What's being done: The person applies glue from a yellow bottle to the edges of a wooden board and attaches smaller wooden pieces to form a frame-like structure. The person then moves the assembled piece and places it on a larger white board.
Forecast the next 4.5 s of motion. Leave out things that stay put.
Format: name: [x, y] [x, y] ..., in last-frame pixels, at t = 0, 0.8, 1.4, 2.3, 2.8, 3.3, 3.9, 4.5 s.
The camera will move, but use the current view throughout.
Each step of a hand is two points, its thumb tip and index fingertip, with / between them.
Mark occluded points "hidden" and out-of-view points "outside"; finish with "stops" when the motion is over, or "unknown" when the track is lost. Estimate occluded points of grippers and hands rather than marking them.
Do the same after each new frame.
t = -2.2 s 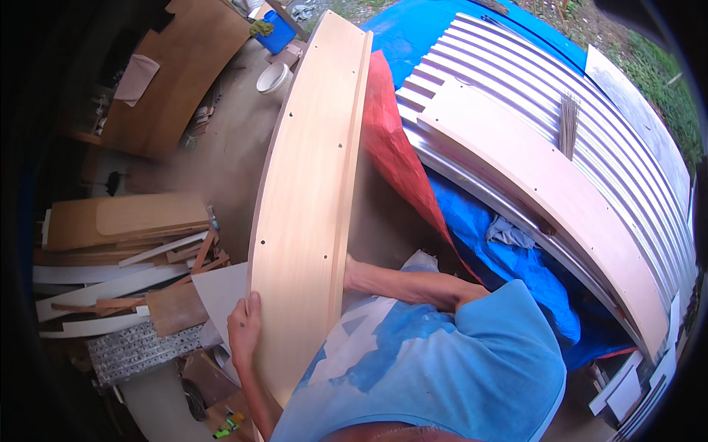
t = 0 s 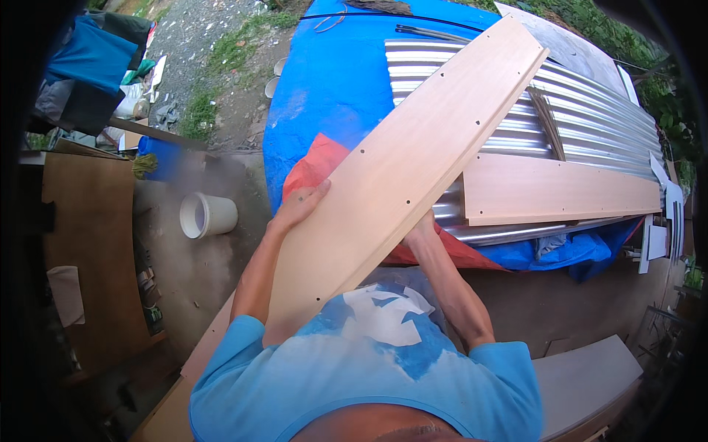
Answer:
long light wooden board with drilled holes: [382, 182] [413, 148] [404, 137] [404, 146] [412, 142] [410, 132] [441, 132] [514, 173]
left hand: [328, 184]/[325, 201] [365, 124]/[356, 141] [372, 126]/[370, 144] [383, 124]/[378, 135] [375, 130]/[374, 143] [375, 117]/[367, 122] [403, 151]/[391, 137] [422, 307]/[420, 304]
right hand: [419, 193]/[401, 184] [442, 153]/[423, 144] [440, 182]/[433, 181] [471, 321]/[481, 324] [403, 358]/[408, 363] [389, 355]/[389, 360] [394, 365]/[391, 367] [406, 398]/[402, 394]

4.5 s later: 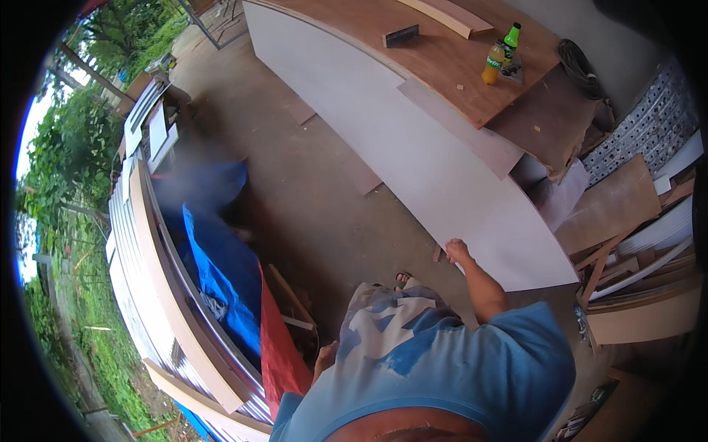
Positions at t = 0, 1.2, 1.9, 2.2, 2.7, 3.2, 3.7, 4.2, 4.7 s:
small dark sanding block: [400, 36] [400, 36] [436, 51] [429, 40] stops
crumpled whitish rag: hidden hidden hidden hidden outside outside outside outside [209, 15]
left hand: [337, 345]/[339, 344] [282, 143]/[284, 147] [263, 159]/[265, 166] [249, 134]/[250, 141] [221, 110]/[222, 115] [238, 48]/[239, 51] outside stops
right hand: [443, 243]/[445, 247] [410, 43]/[399, 26] [446, 64]/[450, 49] [383, 48]/[395, 37] [358, 21]/[376, 19] [320, 2]/outside outside outside [220, 12]/[217, 13]

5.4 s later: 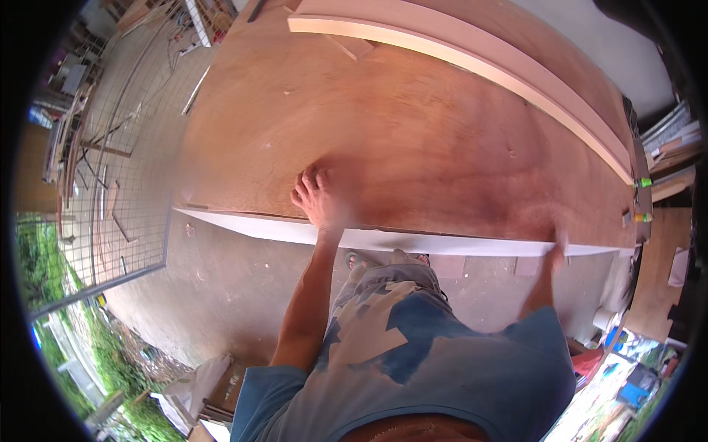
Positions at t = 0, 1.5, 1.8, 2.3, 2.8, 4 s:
crumpled whitish rag: [552, 219] [569, 263] [548, 187] [564, 219] [573, 196] [534, 347]
left hand: [330, 171]/[321, 168] [334, 211]/[331, 205] [474, 213]/[479, 205] [485, 211]/[486, 203] [513, 179]/[501, 167] [533, 236]/[534, 218]
right hand: [558, 237]/[558, 233] [574, 256]/[582, 251] [528, 211]/[537, 198] [553, 236]/[563, 222] [556, 224]/[568, 206] [532, 344]/[529, 345]

